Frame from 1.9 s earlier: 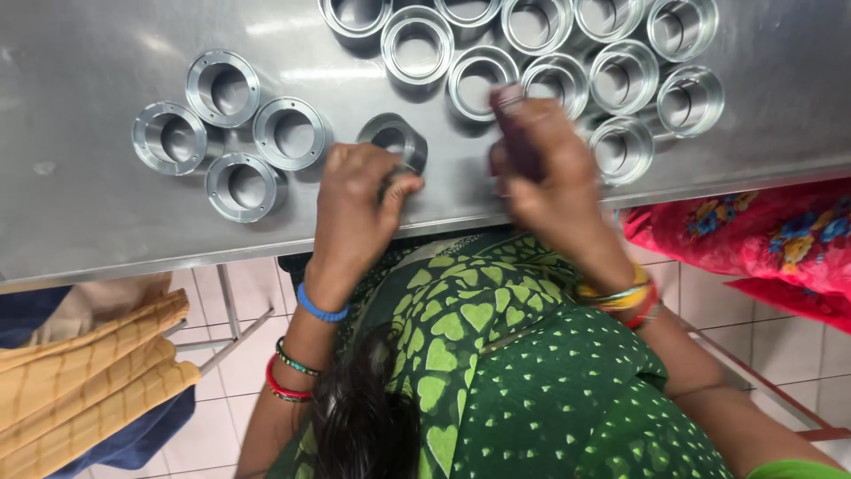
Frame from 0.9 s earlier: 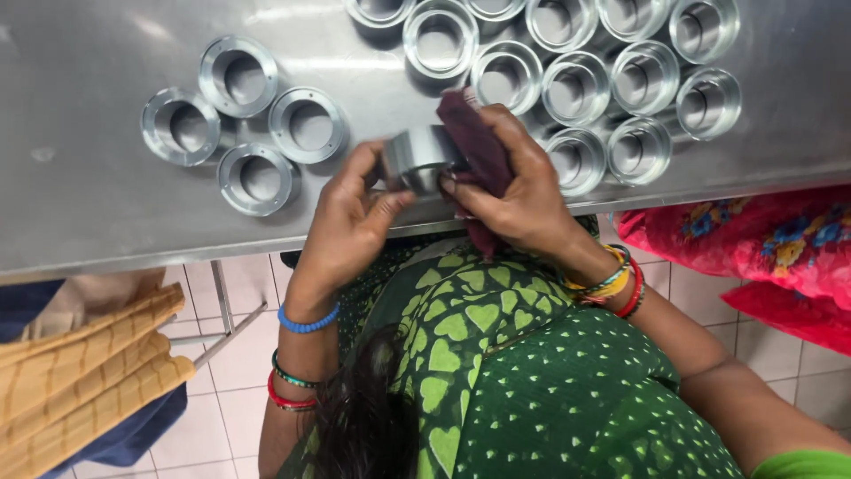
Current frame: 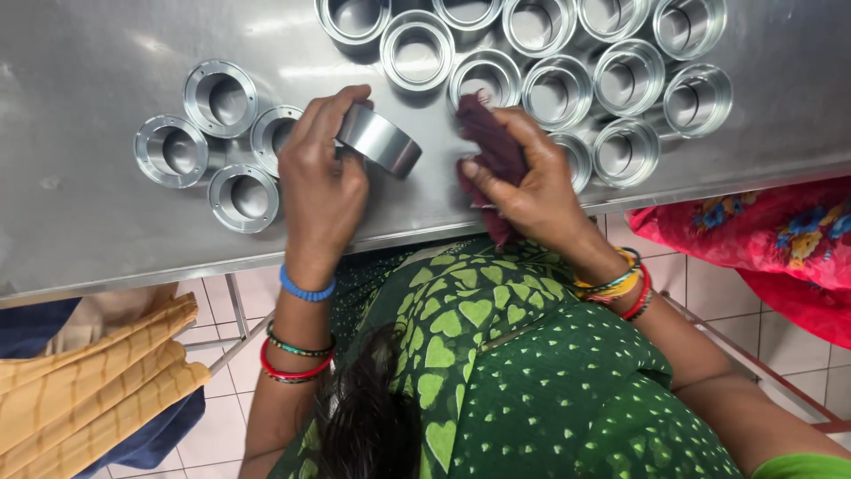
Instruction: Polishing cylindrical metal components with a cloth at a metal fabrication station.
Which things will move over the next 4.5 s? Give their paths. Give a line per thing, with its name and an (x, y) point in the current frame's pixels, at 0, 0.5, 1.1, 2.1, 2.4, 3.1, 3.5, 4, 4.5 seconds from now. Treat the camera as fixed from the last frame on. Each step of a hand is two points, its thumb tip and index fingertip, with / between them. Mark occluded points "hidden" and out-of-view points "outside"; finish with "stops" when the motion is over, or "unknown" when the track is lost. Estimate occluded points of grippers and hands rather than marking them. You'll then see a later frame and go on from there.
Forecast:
maroon cloth: (492, 157) (472, 142) (465, 168) (471, 177) (481, 170) (464, 267) (461, 264) (463, 261) (457, 264)
steel ring: (379, 140) (419, 119) (404, 150) (413, 161) (418, 138) (440, 210) stops
left hand: (337, 152)/(363, 93) (372, 151)/(376, 70) (412, 130)/(415, 88) (429, 133)/(423, 107) (433, 184)/(393, 78) (459, 261)/(440, 162) (458, 268)/(442, 162) (455, 263)/(446, 163) (454, 259)/(443, 164)
right hand: (465, 167)/(472, 122) (438, 159)/(456, 97) (435, 181)/(459, 140) (431, 195)/(462, 159) (441, 191)/(469, 130) (430, 200)/(429, 168) (425, 205)/(425, 165) (425, 204)/(430, 164) (431, 199)/(431, 160)

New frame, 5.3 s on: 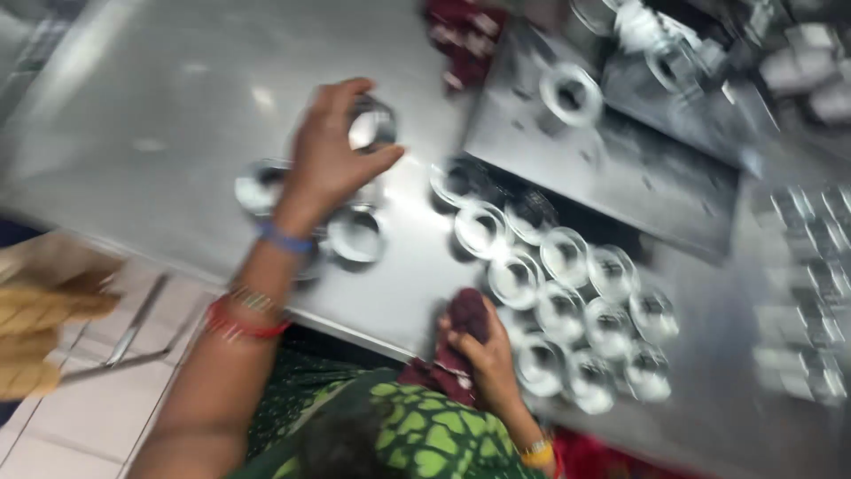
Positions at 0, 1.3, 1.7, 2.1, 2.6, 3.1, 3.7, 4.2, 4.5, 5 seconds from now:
maroon cloth: (456, 339) (469, 323) (463, 313) (466, 277) (339, 372) (452, 241) (466, 240) (466, 276) (499, 284) (533, 260)
steel ring: (368, 126) (347, 78) (231, 73) outside hidden hidden outside hidden hidden hidden
steel ring: (481, 230) (481, 230) (481, 230) (481, 230) (481, 230) (481, 230) (481, 230) (481, 230) (481, 230) (487, 194)
left hand: (404, 151)/(374, 84) (372, 98)/(332, 60) (190, 47)/(240, 53) outside unknown
right hand: (453, 336)/(458, 299) (458, 329)/(459, 293) (455, 318)/(455, 284) (346, 286)/(333, 256) unknown

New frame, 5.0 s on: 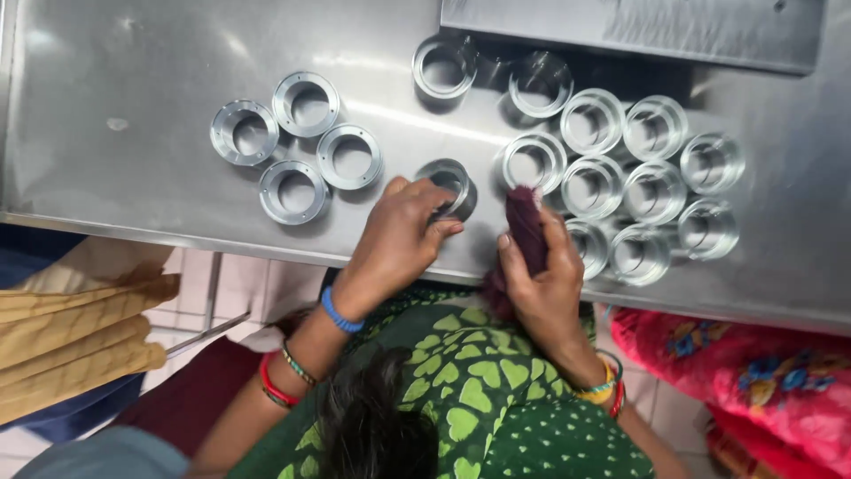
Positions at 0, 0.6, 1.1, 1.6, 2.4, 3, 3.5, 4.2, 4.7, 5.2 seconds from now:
maroon cloth: (519, 246) (476, 211) (522, 228) (526, 223) (498, 168) (504, 228) (523, 197) (543, 208) (513, 230) (519, 199)
steel ring: (445, 190) (466, 234) (462, 195) (435, 200) (444, 191) (454, 180) stops
steel ring: (443, 67) (443, 67) (443, 67) (443, 67) (472, 194) (495, 190) (470, 140) (386, 102) stops
steel ring: hidden hidden hidden hidden hidden hidden hidden (484, 81) (504, 193) (489, 190)
left hand: (449, 231)/(451, 207) (484, 274)/(483, 257) (458, 242)/(456, 200) (424, 182)/(441, 152) (474, 206)/(480, 179) (495, 239)/(493, 213) (446, 142)/(459, 82) (474, 127)/(490, 98) (492, 239)/(498, 209) (488, 237)/(481, 207)
right hand: (503, 242)/(504, 213) (476, 240)/(480, 191) (490, 236)/(513, 179) (504, 218)/(520, 182) (487, 191)/(495, 133) (499, 196)/(492, 162) (496, 196)/(522, 146) (521, 203)/(536, 171) (501, 200)/(497, 161) (504, 198)/(507, 157)

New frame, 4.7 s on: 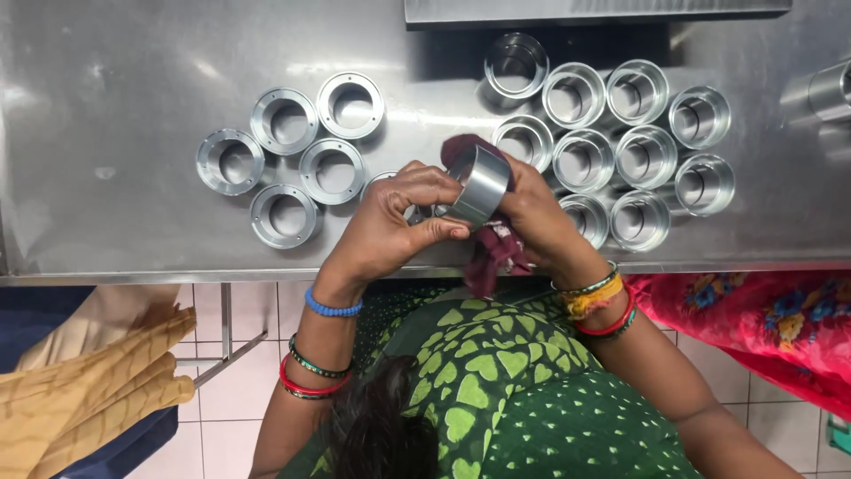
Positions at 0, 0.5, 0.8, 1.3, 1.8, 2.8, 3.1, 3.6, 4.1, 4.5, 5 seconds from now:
maroon cloth: (492, 220) (491, 189) (498, 189) (508, 211) (495, 216) (491, 221) (492, 224) (488, 225) (643, 180) (489, 181) (509, 231)
steel ring: (380, 192) (380, 192) (380, 192) (380, 192) (380, 192) hidden hidden (169, 219) (192, 199) stops
steel ring: (351, 105) (351, 105) (351, 105) (351, 105) (351, 105) (351, 105) (336, 125) (205, 95) (224, 63) stops
steel ring: (475, 185) (459, 185) (440, 160) (409, 159) (416, 159) (400, 171) (380, 196) (208, 163) (194, 127) stops
steel ring: (230, 161) (230, 161) (230, 161) (230, 161) (230, 161) (230, 161) (211, 181) (66, 113) hidden hidden hidden
steel ring: (285, 121) (285, 121) (285, 121) (285, 121) (285, 121) (285, 121) (263, 132) (134, 74) (156, 41) stops
steel ring: (332, 170) (332, 170) (332, 170) (332, 170) (332, 170) (332, 170) (303, 183) (142, 131) (127, 108) stops
steel ring: (283, 216) (283, 216) (283, 216) (283, 216) (283, 216) (283, 216) (252, 238) (74, 185) (102, 164) stops
steel ring: (523, 144) (523, 144) (523, 144) (523, 144) (523, 144) (523, 144) (523, 144) (523, 144) (520, 134) (505, 220) (514, 195)
left hand: (467, 238)/(468, 205) (463, 236)/(452, 205) (431, 186)/(420, 116) (394, 144)/(388, 125) (395, 168)/(382, 131) (380, 174)/(370, 127) (359, 190)/(340, 137) (195, 150)/(198, 109) (488, 193)/(524, 163) (492, 237)/(485, 218) (508, 256)/(500, 232)
right hand: (474, 192)/(464, 152) (475, 190)/(471, 148) (465, 197)/(482, 145) (489, 202)/(497, 169) (473, 210)/(478, 178) (468, 216)/(471, 188) (470, 219)/(471, 192) (467, 224)/(466, 196) (641, 166)/(637, 140) (487, 205)/(486, 158) (501, 208)/(491, 162)

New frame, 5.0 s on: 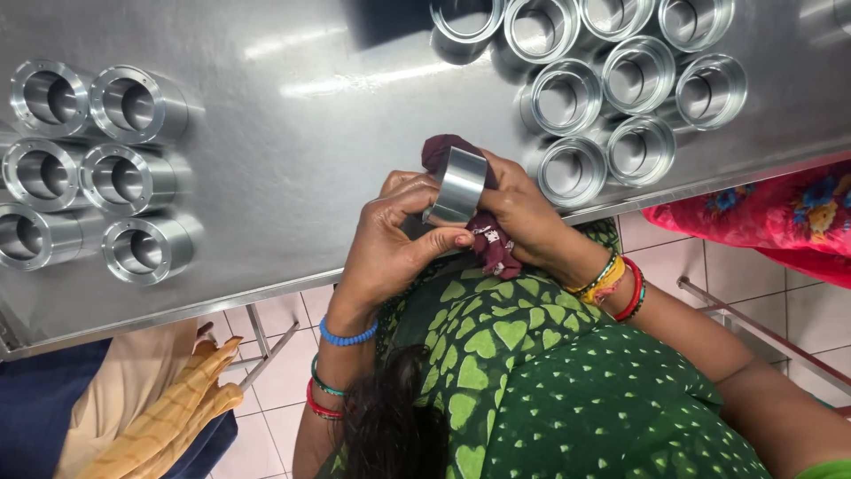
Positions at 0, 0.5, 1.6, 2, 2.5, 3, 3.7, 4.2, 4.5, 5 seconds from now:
maroon cloth: (479, 213) (478, 185) (453, 174) (464, 164) (489, 181) (526, 165) (461, 166) (485, 163) (510, 166) (528, 162)
steel ring: (457, 186) (401, 176) (261, 181) stops
steel ring: (572, 170) (572, 170) (457, 210) (461, 206) (423, 171) (335, 163) (314, 173) stops
steel ring: (467, 12) (467, 12) (467, 12) (467, 12) (467, 12) (467, 12) (443, 193) (476, 192) (478, 175) (421, 127)
left hand: (476, 244)/(465, 219) (415, 186)/(391, 112) (458, 231)/(453, 210) (474, 239)/(466, 219) (415, 193)/(405, 120) (330, 157)/(353, 135) (460, 207)/(455, 185) (487, 243)/(479, 221) (465, 221)/(454, 186) (373, 116)/(395, 83)
right hand: (466, 190)/(447, 143) (454, 210)/(460, 149) (440, 201)/(432, 163) (468, 196)/(437, 160) (460, 209)/(464, 149) (503, 164)/(505, 129) (465, 187)/(455, 149) (486, 192)/(455, 150) (494, 190)/(492, 135) (504, 172)/(507, 122)

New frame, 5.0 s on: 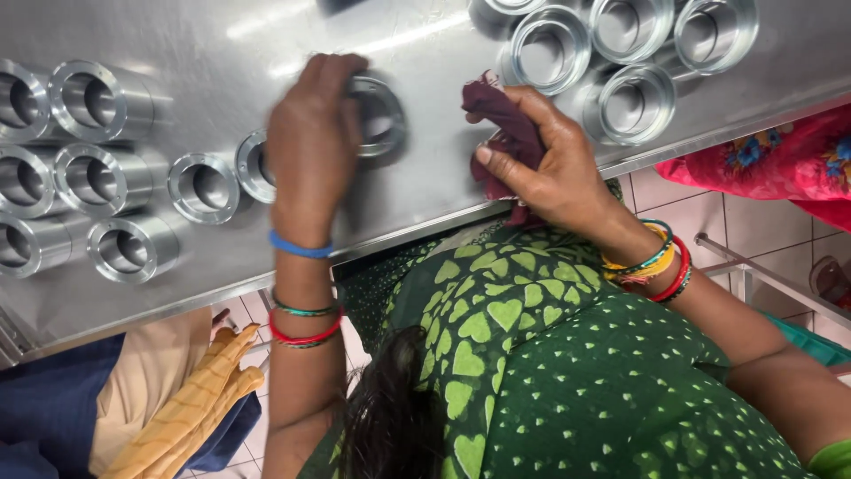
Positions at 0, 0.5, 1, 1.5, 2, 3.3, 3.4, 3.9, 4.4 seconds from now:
maroon cloth: (505, 140) (586, 95) (448, 126) (482, 188) (460, 163) (484, 149) (465, 144) (509, 127) (528, 136)
steel ring: (372, 117) (261, 116) stops
steel ring: (549, 51) (549, 51) (433, 170) (444, 165) (384, 142) (318, 184) stops
steel ring: (511, 4) (511, 4) (511, 4) (511, 4) (511, 4) (460, 163) (447, 177) (448, 150) (410, 120)
left hand: (341, 105)/(359, 67) (505, 132)/(522, 106) (450, 220)/(445, 191) (467, 224)/(456, 193) (362, 149)/(353, 87) (468, 210)/(463, 184) (473, 203)/(469, 181) (460, 197)/(447, 162) (384, 112)/(388, 66)
right hand: (480, 153)/(479, 98) (552, 90)/(576, 36) (438, 169)/(425, 121) (460, 165)/(443, 126) (439, 189)/(438, 122) (466, 164)/(443, 106) (475, 170)/(440, 115) (487, 158)/(486, 101) (500, 148)/(508, 93)

